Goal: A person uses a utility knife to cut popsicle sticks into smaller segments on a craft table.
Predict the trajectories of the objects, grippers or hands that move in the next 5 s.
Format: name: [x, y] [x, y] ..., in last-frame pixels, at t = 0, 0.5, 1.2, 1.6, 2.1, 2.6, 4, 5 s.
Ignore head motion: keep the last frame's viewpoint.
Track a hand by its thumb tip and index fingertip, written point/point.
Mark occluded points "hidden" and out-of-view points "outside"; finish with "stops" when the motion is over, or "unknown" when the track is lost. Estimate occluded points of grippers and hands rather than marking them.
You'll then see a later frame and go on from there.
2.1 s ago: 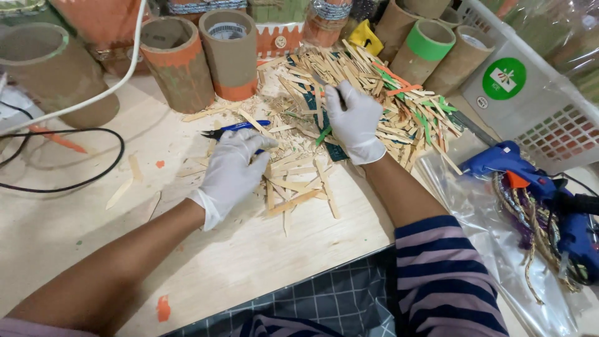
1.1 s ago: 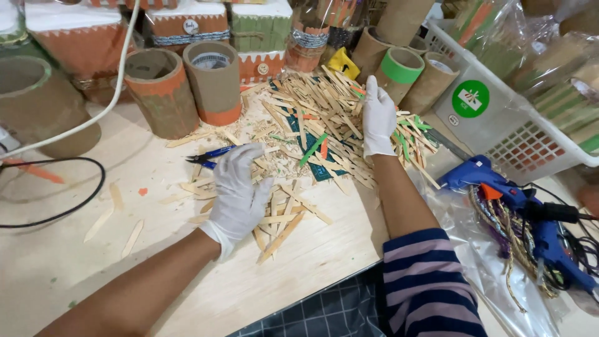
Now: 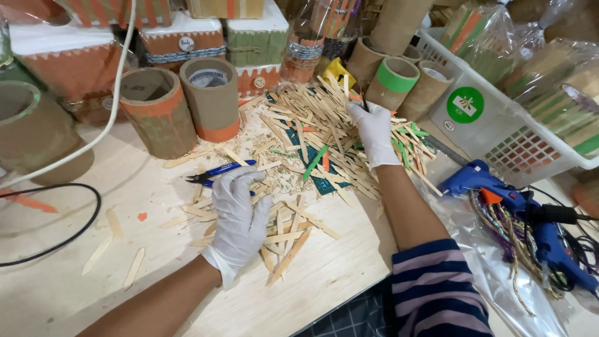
black-handled utility knife: [364, 103] [370, 99] [371, 104] [344, 114] [344, 117] [333, 118] [298, 158] [287, 178]
left hand: [266, 196]/[263, 179] [266, 194]/[264, 180] [265, 195]/[263, 182] [264, 195]/[262, 182] [265, 194]/[262, 182] [269, 196]/[271, 184] [268, 195]/[276, 195] [258, 194]/[269, 200]
right hand: [347, 108]/[349, 106] [353, 105]/[354, 109] [365, 111]/[369, 111] [339, 118]/[343, 114] [340, 124]/[345, 120] [311, 124]/[313, 119] [305, 156]/[289, 153] [290, 183]/[284, 176]

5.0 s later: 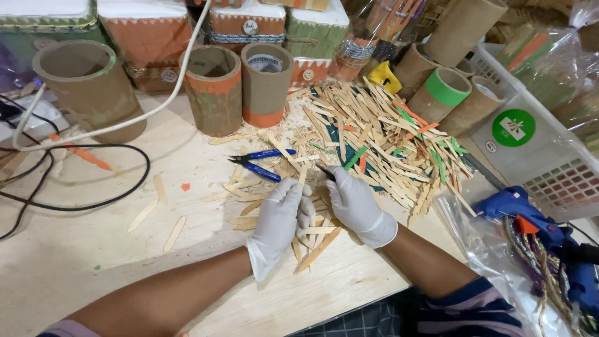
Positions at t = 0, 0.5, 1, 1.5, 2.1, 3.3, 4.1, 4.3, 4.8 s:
black-handled utility knife: [328, 174] [317, 183] [319, 186] [322, 191] [334, 180] [324, 192] [336, 168] [355, 151] [343, 171]
plain wooden popsicle stick: [302, 180] [304, 188] [307, 191] [309, 196] [306, 186] [314, 198] [326, 204] [326, 206] [319, 194]
left hand: [299, 186]/[309, 193] [303, 188]/[311, 199] [307, 193]/[313, 205] [310, 201]/[309, 213] [304, 191]/[308, 205] [313, 197]/[319, 212] [323, 208]/[327, 231] [324, 209]/[330, 228] [319, 201]/[326, 208]
right hand: [330, 180]/[325, 172] [323, 187]/[320, 184] [323, 191]/[326, 192] [318, 188]/[328, 199] [335, 183]/[350, 197] [326, 193]/[329, 197] [342, 169]/[338, 185] [359, 149]/[360, 167] [349, 175]/[356, 189]

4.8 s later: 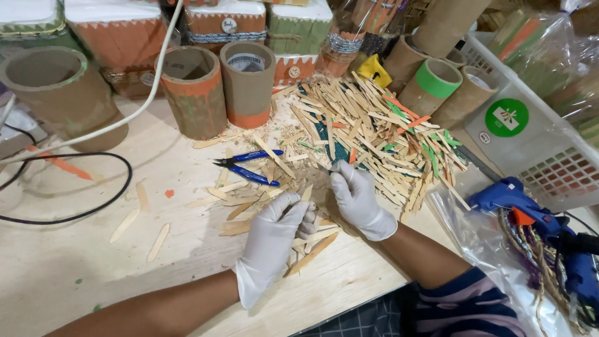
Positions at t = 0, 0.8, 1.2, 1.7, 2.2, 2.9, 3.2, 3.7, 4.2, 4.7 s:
black-handled utility knife: [329, 171] [342, 186] [348, 168] [346, 169] [340, 177] [318, 193] [343, 168] [337, 181] [326, 192] [323, 197]
plain wooden popsicle stick: [305, 197] [308, 198] hidden hidden hidden [296, 191] [292, 144] [272, 158] [275, 162] [278, 165]
left hand: [306, 203]/[313, 211] [307, 203]/[312, 205] [157, 152]/[163, 162] [199, 171]/[198, 178] [264, 195]/[265, 187] [285, 195]/[293, 181] [273, 158]/[255, 130] [266, 158]/[267, 156] [273, 161]/[273, 161] [285, 161]/[294, 162]
right hand: [334, 176]/[344, 189] [319, 177]/[319, 183] [340, 163]/[338, 167] [338, 162]/[336, 166] [330, 169]/[327, 174] [305, 194]/[303, 184] [322, 166]/[321, 162] [318, 168]/[308, 173] [298, 192]/[299, 191] [301, 196]/[299, 198]

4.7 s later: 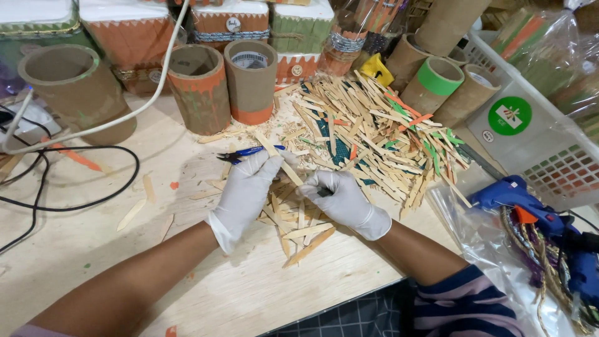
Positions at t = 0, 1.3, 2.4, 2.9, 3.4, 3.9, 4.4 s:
black-handled utility knife: [323, 191] [323, 182] [329, 173] [313, 174] [332, 143] [333, 145] [329, 176]
plain wooden popsicle stick: [279, 159] [276, 164] [286, 190] [293, 195] [302, 211] [295, 183] [303, 189]
left hand: [286, 154]/[295, 155] [278, 160]/[280, 155] [300, 185]/[300, 186] [306, 190]/[309, 192] [318, 205]/[319, 215] [304, 190]/[299, 182] [312, 199]/[309, 198]
right hand: [302, 190]/[300, 192] [299, 187]/[301, 178] [302, 176]/[306, 150] [318, 172]/[321, 185] [333, 152]/[336, 167] [336, 148]/[332, 167] [300, 184]/[306, 177]

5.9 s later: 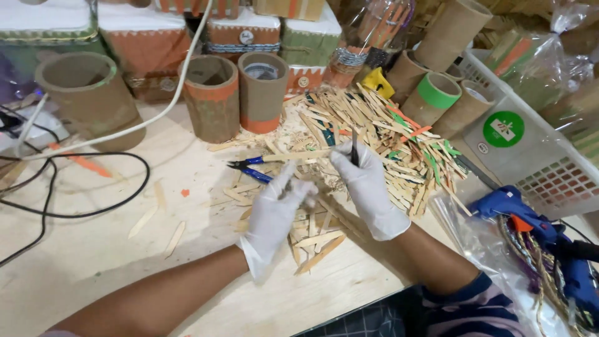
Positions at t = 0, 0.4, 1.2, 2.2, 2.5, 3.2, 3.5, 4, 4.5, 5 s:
black-handled utility knife: [355, 152] [331, 166] [329, 184] [326, 184] [324, 177] [318, 190] [338, 154] [316, 190] [353, 154] [319, 197]
plain wooden popsicle stick: [297, 155] [281, 167] [288, 180] [300, 193] [292, 191] [304, 198] [313, 206] [306, 200] [324, 216] [312, 203]
left hand: [309, 185]/[302, 164] [282, 166]/[286, 166] [292, 186]/[289, 182] [304, 193]/[303, 190] [291, 183]/[298, 189] [300, 198]/[311, 206] [309, 209]/[314, 222] [306, 200]/[315, 207] [319, 221]/[325, 235] [309, 208]/[316, 215]
right hand: [328, 153]/[330, 153] [333, 167]/[322, 169] [308, 190]/[319, 181] [315, 183]/[316, 183] [320, 179]/[315, 175] [314, 188]/[323, 198] [341, 155]/[342, 172] [320, 187]/[322, 201] [356, 150]/[360, 170] [325, 197]/[326, 208]

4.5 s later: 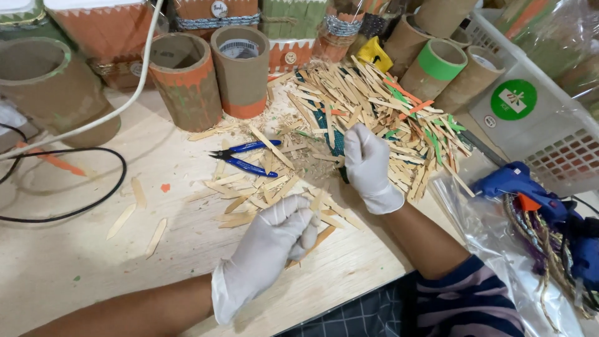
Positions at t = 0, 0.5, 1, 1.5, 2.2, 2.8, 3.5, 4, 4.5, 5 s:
black-handled utility knife: [346, 136] [308, 187] [313, 194] [333, 135] [320, 158] [312, 175] [322, 169] [338, 151] [302, 176] [299, 183]
plain wooden popsicle stick: [314, 206] [302, 192] [306, 207] [300, 191] [281, 169] [277, 174] [249, 155] [265, 170] [288, 203] [286, 202]
left hand: [309, 212]/[315, 226] [299, 197]/[307, 205] [303, 204]/[306, 218] [295, 195]/[304, 204] [274, 173]/[280, 168] [275, 176]/[277, 171] [266, 149]/[272, 144] [271, 155]/[280, 157] [302, 183]/[307, 181] [295, 182]/[302, 207]
right hand: [349, 132]/[354, 153] [313, 187]/[317, 197] [317, 195]/[321, 197] [343, 137]/[331, 159] [323, 152]/[304, 161] [300, 172]/[297, 161] [307, 167]/[307, 162] [321, 149]/[324, 146] [303, 176]/[304, 182] [305, 182]/[313, 190]

